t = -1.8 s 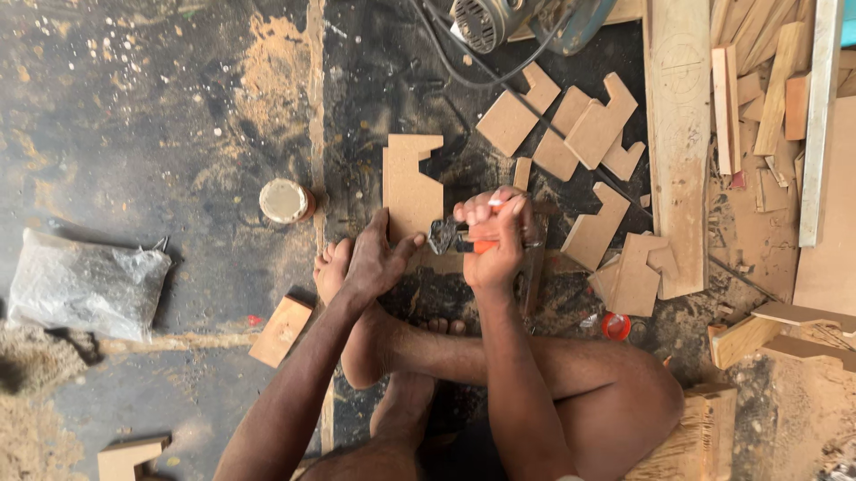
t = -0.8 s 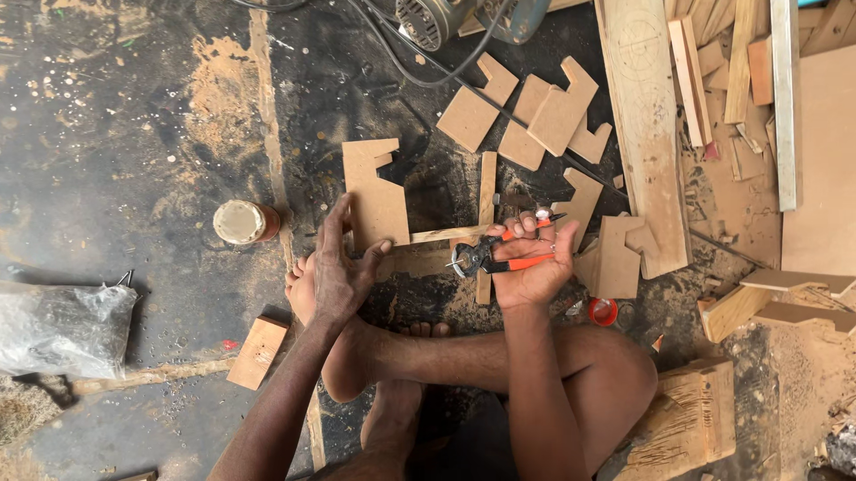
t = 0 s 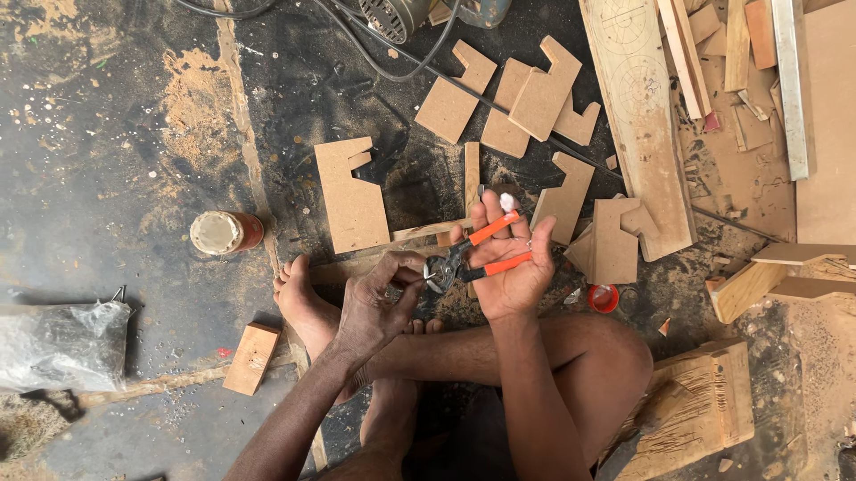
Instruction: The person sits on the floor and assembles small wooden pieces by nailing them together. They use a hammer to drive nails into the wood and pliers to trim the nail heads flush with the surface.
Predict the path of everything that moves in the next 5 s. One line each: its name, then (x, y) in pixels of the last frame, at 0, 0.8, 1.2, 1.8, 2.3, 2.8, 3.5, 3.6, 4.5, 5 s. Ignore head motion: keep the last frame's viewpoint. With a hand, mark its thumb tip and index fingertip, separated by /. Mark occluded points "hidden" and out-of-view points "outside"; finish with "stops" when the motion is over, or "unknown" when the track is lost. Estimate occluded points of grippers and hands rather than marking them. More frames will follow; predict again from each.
orange-handled pliers: (468, 258) (503, 242) (535, 238) stops
wooden-handled hammer: (496, 204) (496, 204) (496, 204) (496, 204) (496, 204) (496, 204) (523, 237) (536, 248) (596, 277) (402, 265)
long narrow wooden stick: (472, 200) (472, 200) (472, 200) (472, 200) (485, 209) (486, 203) (477, 223) (482, 233) (511, 243) (511, 243)
left hand: (420, 286)/(421, 258) (359, 233)/(360, 224) (357, 233)/(343, 213) (365, 228)/(351, 212) (366, 229)/(354, 216) (365, 239)/(356, 227) (363, 239)/(350, 226) (363, 241)/(352, 228) (360, 242)/(349, 226) (356, 246)/(345, 227)
right hand: (555, 218)/(508, 202) (475, 245)/(523, 204) (471, 265)/(506, 214) (477, 258)/(515, 212) (480, 274)/(525, 222) (473, 264)/(493, 241) (518, 278)/(559, 242) (541, 284)/(575, 246) (556, 320)/(564, 299) (431, 304)/(436, 258)

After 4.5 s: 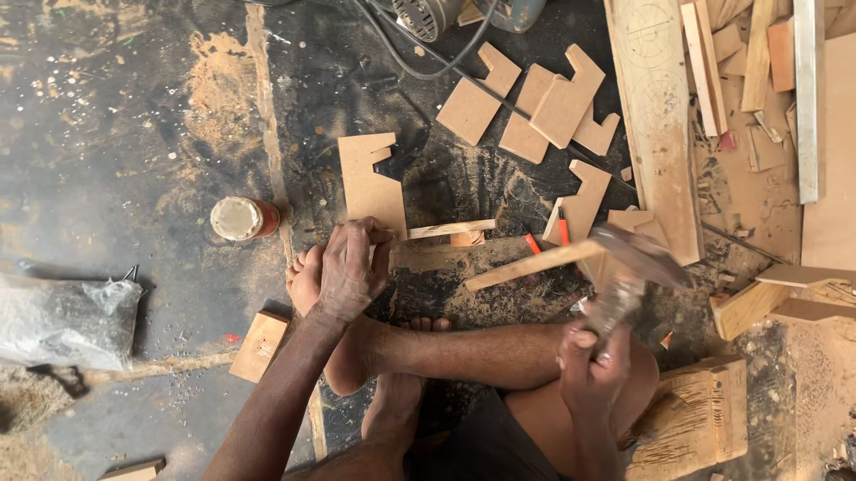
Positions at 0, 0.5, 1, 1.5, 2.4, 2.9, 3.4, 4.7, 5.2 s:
wooden-handled hammer: (621, 291) (429, 266) (434, 260) (449, 264) (449, 240) (406, 210) (432, 209) (431, 266) (457, 276)
left hand: (386, 240)/(378, 225) (382, 244)/(374, 225) (379, 245)/(372, 226) (382, 244)/(371, 227) (366, 221)/(322, 191) (384, 213)/(368, 193) (379, 214)/(361, 191) (379, 222)/(362, 200) (378, 225)/(363, 207)
right hand: (576, 330)/(584, 309) (452, 306)/(460, 261) (453, 304)/(462, 257) (458, 306)/(472, 268) (453, 279)/(474, 239) (397, 243)/(429, 214) (428, 242)/(444, 219) (441, 312)/(449, 269) (444, 317)/(461, 281)

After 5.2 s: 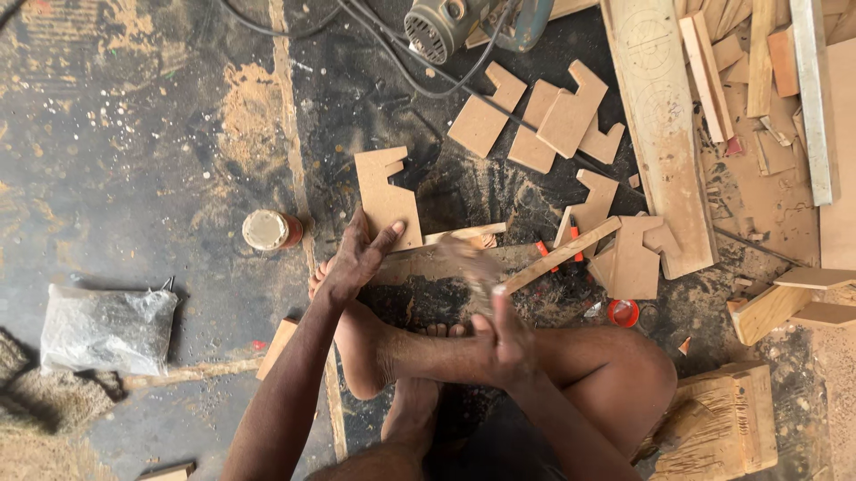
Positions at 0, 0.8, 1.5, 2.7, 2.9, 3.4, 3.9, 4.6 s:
orange-handled pliers: (560, 255) (560, 255) (560, 255) (560, 255) (560, 255) (558, 268) (575, 298) (526, 296)
wooden-handled hammer: (476, 270) (437, 266) (436, 268) (499, 260) stops
notched board assembly with wooden strip: (388, 202) (386, 207) (386, 210) (386, 215) (390, 218) (390, 220) stops
long narrow wooden stick: (559, 257) (559, 257) (559, 257) (559, 257) (559, 257) (553, 268) (619, 289) (559, 268)
left hand: (401, 225)/(386, 210) (399, 230)/(386, 217) (399, 234)/(388, 221) (379, 243)/(376, 234) (377, 244)/(378, 234) (374, 244)/(378, 238) (394, 280)/(361, 236) (386, 284)/(360, 242)
right hand: (466, 307)/(481, 271) (456, 318)/(458, 278) (457, 321)/(460, 281) (535, 270)/(551, 253) (552, 274)/(576, 255) (545, 284)/(593, 250) (595, 284)/(591, 283) (544, 294)/(525, 304)

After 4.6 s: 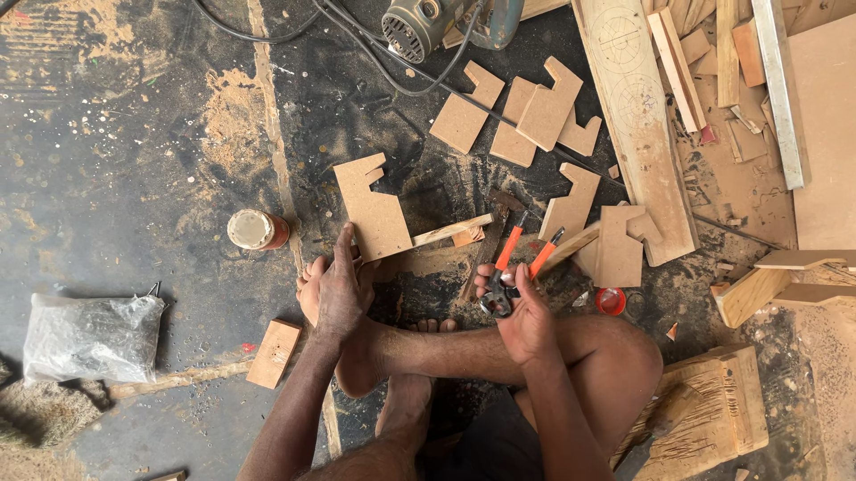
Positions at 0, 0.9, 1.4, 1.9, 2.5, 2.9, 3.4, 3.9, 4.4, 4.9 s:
orange-handled pliers: (510, 273) (384, 226) (382, 231) (361, 221) (355, 220) (352, 228) (352, 236) (352, 235) (379, 229) (356, 231)
notched board assembly with wooden strip: (373, 211) (363, 192) (363, 194) (355, 193) (357, 189) (358, 194) (354, 198) stops
left hand: (373, 268)/(344, 227) (362, 246)/(341, 215) (364, 249)/(343, 217) (364, 245)/(344, 211) (365, 251)/(341, 222) (362, 252)/(345, 226) (357, 247)/(354, 230) (357, 251)/(354, 234) (353, 244)/(353, 227) (357, 250)/(356, 235)
right hand: (526, 267)/(508, 277) (394, 222)/(375, 235) (397, 230)/(377, 226) (371, 231)/(367, 189) (361, 219)/(343, 192) (366, 227)/(350, 224) (372, 203)/(360, 215) (362, 233)/(351, 231) (434, 178)/(403, 195) (377, 225)/(349, 204)

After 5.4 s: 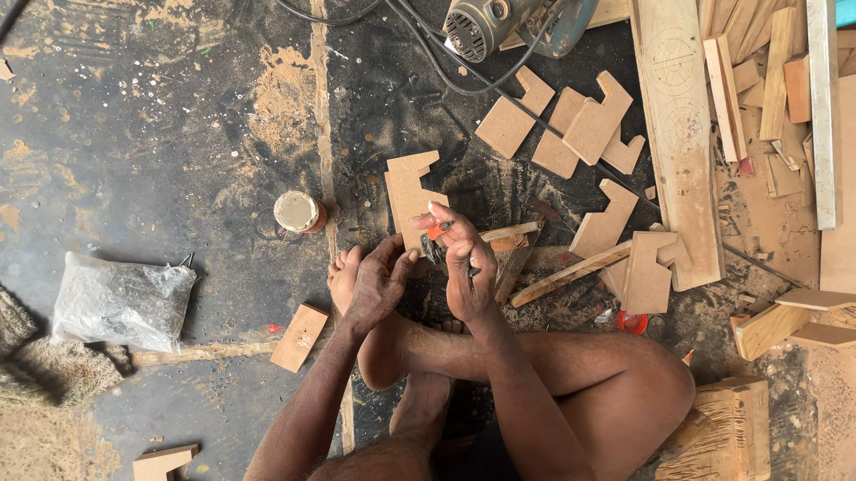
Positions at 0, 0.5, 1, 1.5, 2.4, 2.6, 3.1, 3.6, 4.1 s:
orange-handled pliers: (437, 242) (437, 249) (440, 246) (446, 244) (442, 251) (452, 251) (447, 245) (429, 249) (450, 248)
right hand: (462, 241)/(437, 205) (466, 224)/(446, 229) (483, 224)/(450, 213) (475, 241)/(440, 217) (462, 242)/(438, 242) (512, 213)/(476, 223) (531, 199)/(489, 208) (436, 254)/(419, 249) (528, 203)/(492, 212)

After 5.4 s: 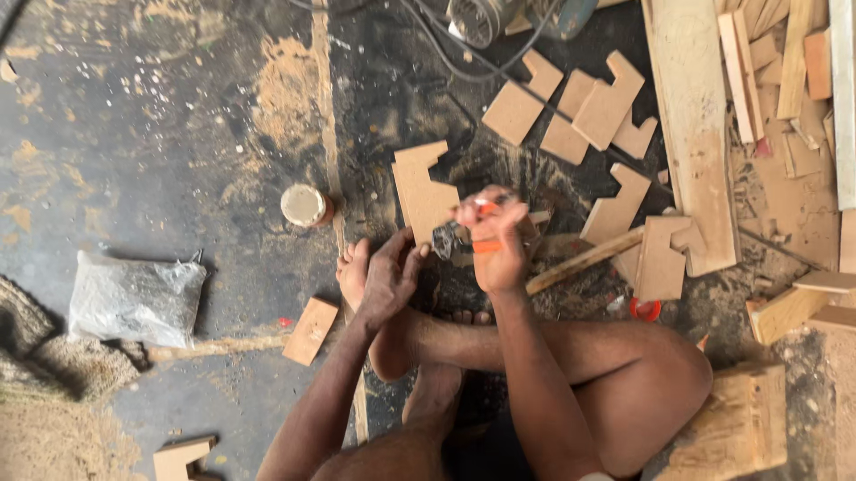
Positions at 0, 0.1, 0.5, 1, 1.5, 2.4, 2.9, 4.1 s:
orange-handled pliers: (464, 237) (463, 234) (460, 237) (468, 245) (559, 232) (596, 226) stops
notched board assembly with wooden strip: (425, 196) (426, 196) (429, 196) (431, 199) (442, 203) (455, 198) stops
left hand: (424, 248)/(422, 229) (427, 250)/(423, 231) (431, 253)/(427, 234) (430, 254)/(425, 234) (437, 251)/(431, 233) (450, 248)/(446, 237) (414, 253)/(405, 236) (210, 231)/(211, 234)
right hand: (524, 208)/(483, 205) (504, 227)/(462, 209) (483, 242)/(465, 214) (531, 194)/(513, 210) (664, 191)/(614, 178) (567, 212)/(584, 182) (520, 230)/(533, 209) (521, 228)/(535, 209)

